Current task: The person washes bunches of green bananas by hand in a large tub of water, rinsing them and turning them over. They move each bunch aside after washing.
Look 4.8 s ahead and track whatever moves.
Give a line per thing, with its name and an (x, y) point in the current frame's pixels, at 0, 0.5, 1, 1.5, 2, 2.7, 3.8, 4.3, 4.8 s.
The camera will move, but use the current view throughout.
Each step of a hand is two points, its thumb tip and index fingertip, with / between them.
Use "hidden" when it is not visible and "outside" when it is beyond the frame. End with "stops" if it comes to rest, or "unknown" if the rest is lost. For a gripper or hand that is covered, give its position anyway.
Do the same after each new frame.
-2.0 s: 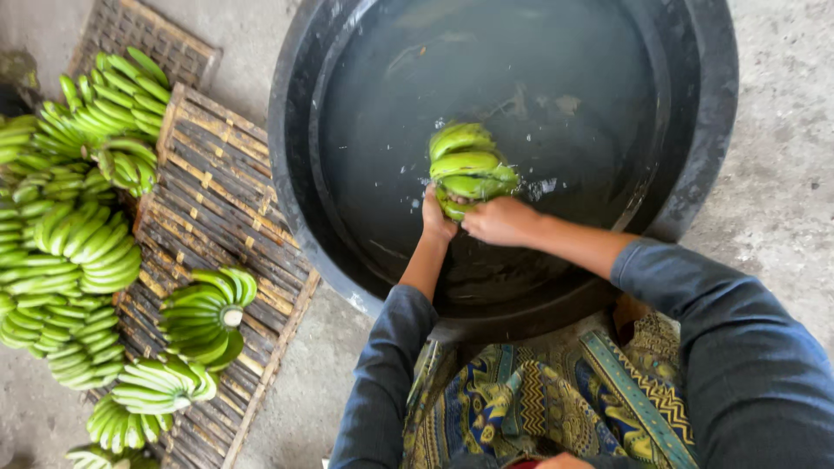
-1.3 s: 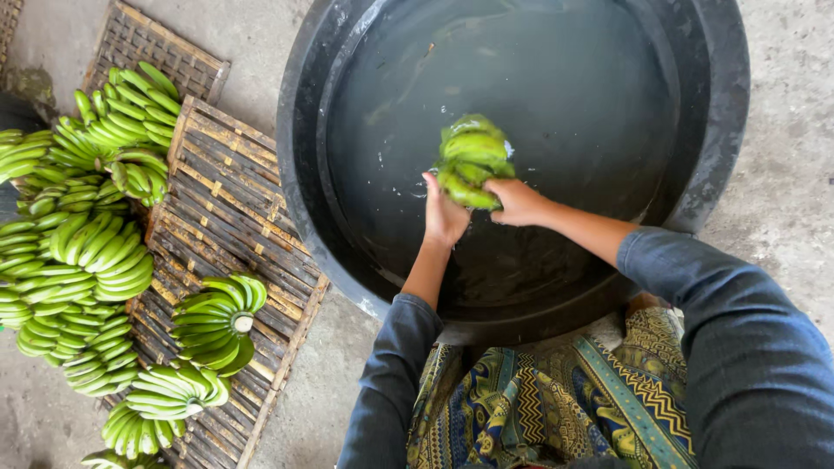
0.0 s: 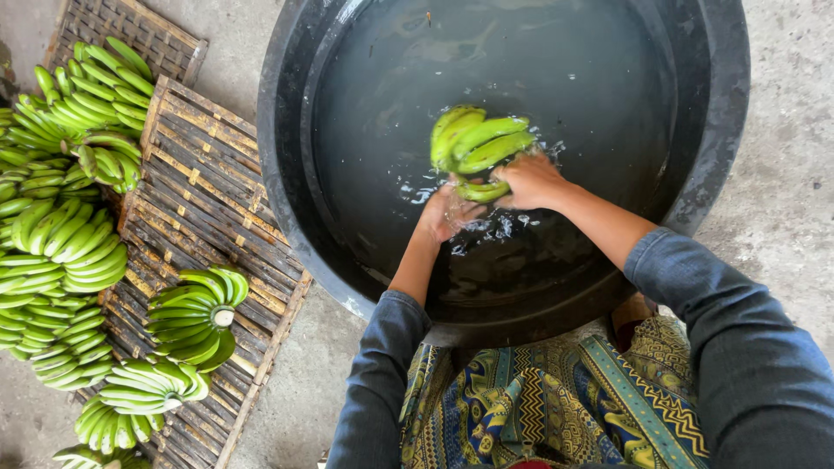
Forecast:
bunch of green bananas: (478, 152) (486, 149) (477, 153) (449, 163) (476, 148) (493, 174) (455, 162) (470, 166) (476, 156)
left hand: (453, 170)/(480, 180) (455, 172)/(481, 183) (440, 174)/(458, 172) (422, 180)/(436, 171) (433, 160)/(481, 167) (463, 177)/(481, 175) (407, 169)/(435, 160) (442, 178)/(405, 167) (454, 176)/(435, 171)
right hand: (503, 204)/(500, 177) (473, 210)/(484, 182) (481, 215)/(470, 180) (511, 177)/(494, 167) (486, 170)/(493, 144) (488, 188)/(498, 169) (480, 202)/(483, 173) (505, 182)/(500, 166) (528, 167)/(509, 141)

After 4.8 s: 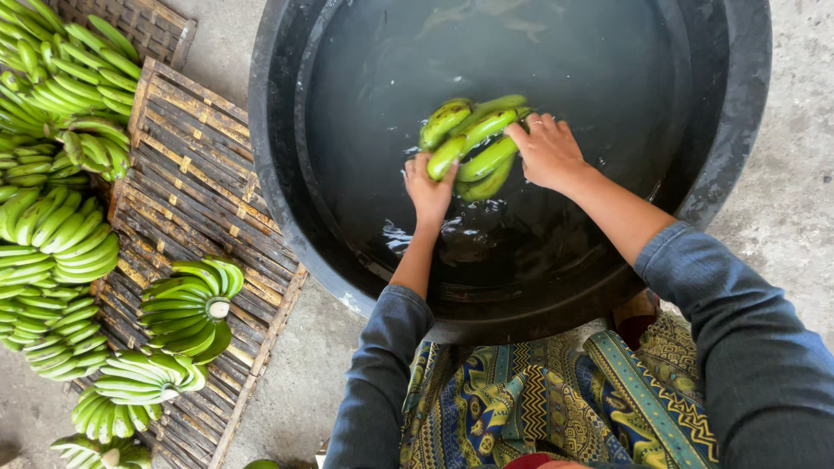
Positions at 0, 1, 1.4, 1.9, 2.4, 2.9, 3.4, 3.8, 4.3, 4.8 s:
bunch of green bananas: (476, 145) (499, 156) (500, 178) (512, 187) (513, 196) (511, 201) (512, 201) (511, 201) (512, 200) (513, 184)
left hand: (453, 165)/(433, 161) (485, 183)/(467, 162) (482, 167)/(459, 159) (476, 176)/(472, 166) (472, 179)/(474, 169) (471, 176)/(479, 177) (477, 178)/(484, 170) (470, 164)/(486, 170) (478, 171)/(485, 169) (486, 169)/(476, 160)
right hand: (530, 157)/(511, 130) (483, 182)/(474, 155) (494, 143)/(480, 132) (493, 169)/(482, 149) (490, 175)/(483, 160) (491, 181)/(482, 165) (493, 180)/(486, 165) (493, 180)/(481, 166) (496, 172)/(495, 163) (512, 142)/(513, 143)

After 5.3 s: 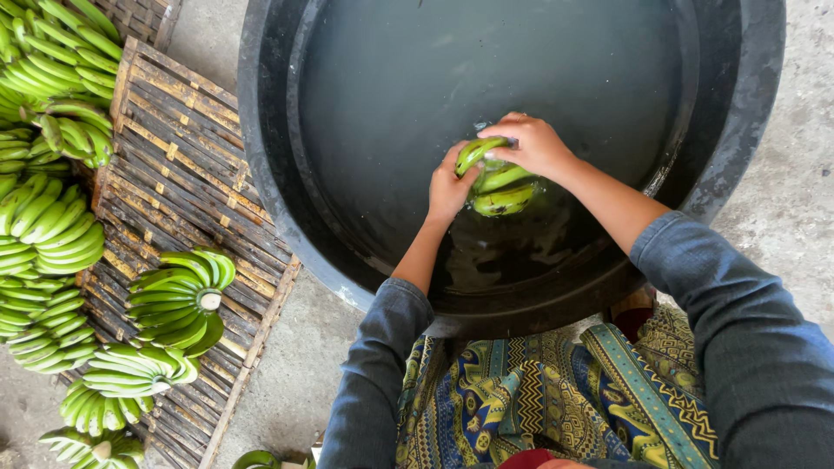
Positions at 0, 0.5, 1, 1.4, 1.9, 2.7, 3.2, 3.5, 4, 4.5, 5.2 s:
bunch of green bananas: (498, 179) (504, 185) (503, 187) (505, 188) (513, 186) (489, 152) (470, 155) (466, 145) (450, 151) (442, 165) (439, 175)
left hand: (478, 165)/(467, 142) (483, 170)/(475, 143) (483, 167)/(466, 147) (488, 165)/(472, 151) (501, 173)/(478, 150) (476, 175)/(459, 143) (470, 161)/(461, 145) (503, 187)/(491, 169) (502, 184)/(480, 167) (484, 169)/(478, 162) (488, 177)/(464, 176)
right hand: (488, 156)/(479, 135) (499, 156)/(487, 143) (485, 168)/(492, 149) (487, 150)/(507, 154) (493, 143)/(514, 148) (492, 152)/(493, 129) (494, 139)/(494, 119) (501, 134)/(512, 105) (495, 123)/(493, 121) (484, 153)/(495, 133) (489, 170)/(483, 133)

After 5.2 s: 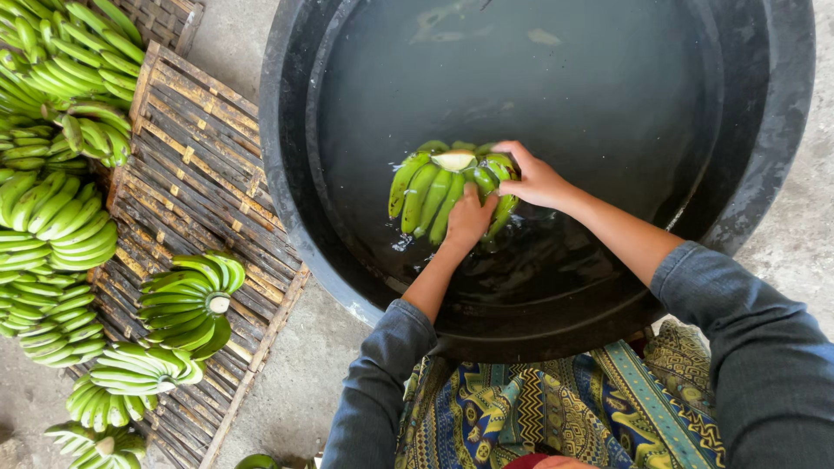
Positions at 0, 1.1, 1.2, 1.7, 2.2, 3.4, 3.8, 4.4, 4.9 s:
bunch of green bananas: (451, 189) (456, 178) (455, 178) (463, 176) (453, 175) (470, 182) (494, 170) (496, 137) (495, 130)
left hand: (498, 194)/(475, 191) (501, 194)/(479, 185) (498, 201)/(476, 188) (505, 210)/(482, 199) (482, 179)/(477, 181) (482, 182)/(487, 177) (489, 172)/(503, 169) (502, 191)/(504, 187) (491, 184)/(498, 175)
right hand: (501, 187)/(496, 151) (503, 174)/(504, 156) (505, 182)/(510, 161) (509, 185)/(521, 173) (509, 153)/(500, 159) (500, 193)/(491, 153) (528, 149)/(518, 147) (514, 147)/(524, 117) (495, 190)/(521, 105)

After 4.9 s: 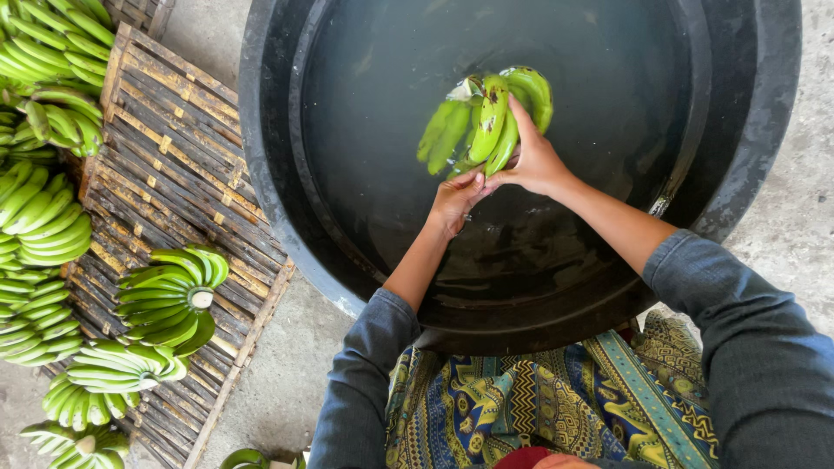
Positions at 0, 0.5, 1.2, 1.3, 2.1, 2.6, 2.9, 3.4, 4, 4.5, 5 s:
bunch of green bananas: (486, 121) (491, 127) (496, 124) (496, 122) (502, 129) (502, 124) (501, 134) (485, 156) (479, 135) stops
left hand: (482, 177)/(488, 167) (487, 177)/(472, 181) (488, 182)/(488, 172) (488, 183)/(488, 177) (492, 189)/(488, 175) (477, 193)/(491, 167) (488, 198)/(499, 180) (505, 195)/(517, 192) (471, 186)/(466, 177) (470, 187)/(465, 168) (476, 185)/(470, 162)
right hand: (487, 183)/(512, 95) (493, 160)/(516, 95) (502, 143)/(506, 105) (516, 132)/(513, 107) (534, 124)/(537, 106) (569, 86)/(526, 92) (550, 87)/(521, 108) (530, 102)/(497, 120) (547, 115)/(553, 112) (500, 166)/(509, 149) (497, 168)/(495, 157)

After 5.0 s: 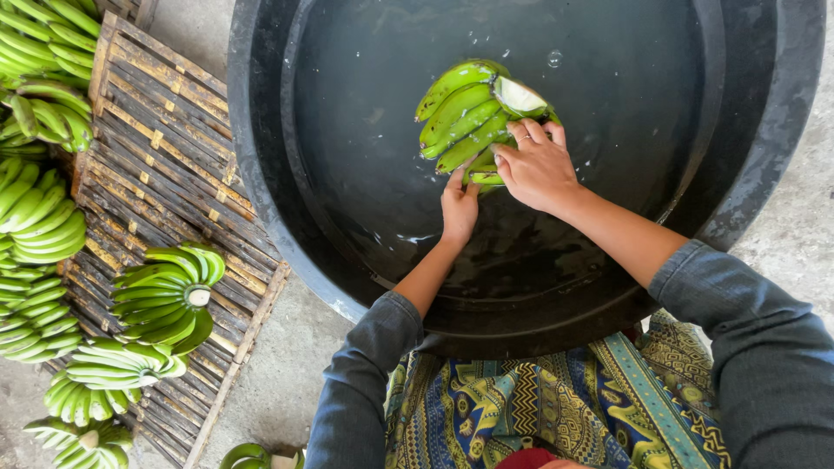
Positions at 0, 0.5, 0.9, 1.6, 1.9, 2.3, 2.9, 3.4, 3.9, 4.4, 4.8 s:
bunch of green bananas: (485, 122) (495, 118) (505, 122) (518, 121) (512, 119) (511, 122) (521, 129) (509, 135) (510, 137) (491, 126) (518, 132)
left hand: (479, 179)/(472, 155) (480, 179)/(462, 157) (455, 162)/(468, 150) (490, 174)/(480, 164) (489, 180)/(486, 162) (506, 186)/(499, 155) (493, 190)/(477, 161) (467, 160)/(468, 150) (470, 169)/(469, 159) (458, 164)/(461, 157) (490, 174)/(496, 167)
right hand: (501, 162)/(499, 151) (494, 156)/(500, 157) (488, 174)/(498, 173) (528, 151)/(516, 118) (499, 191)/(479, 168) (520, 135)/(528, 125) (508, 156)/(528, 120) (503, 166)/(522, 117) (500, 184)/(486, 151) (496, 178)/(486, 163) (490, 169)/(499, 126)

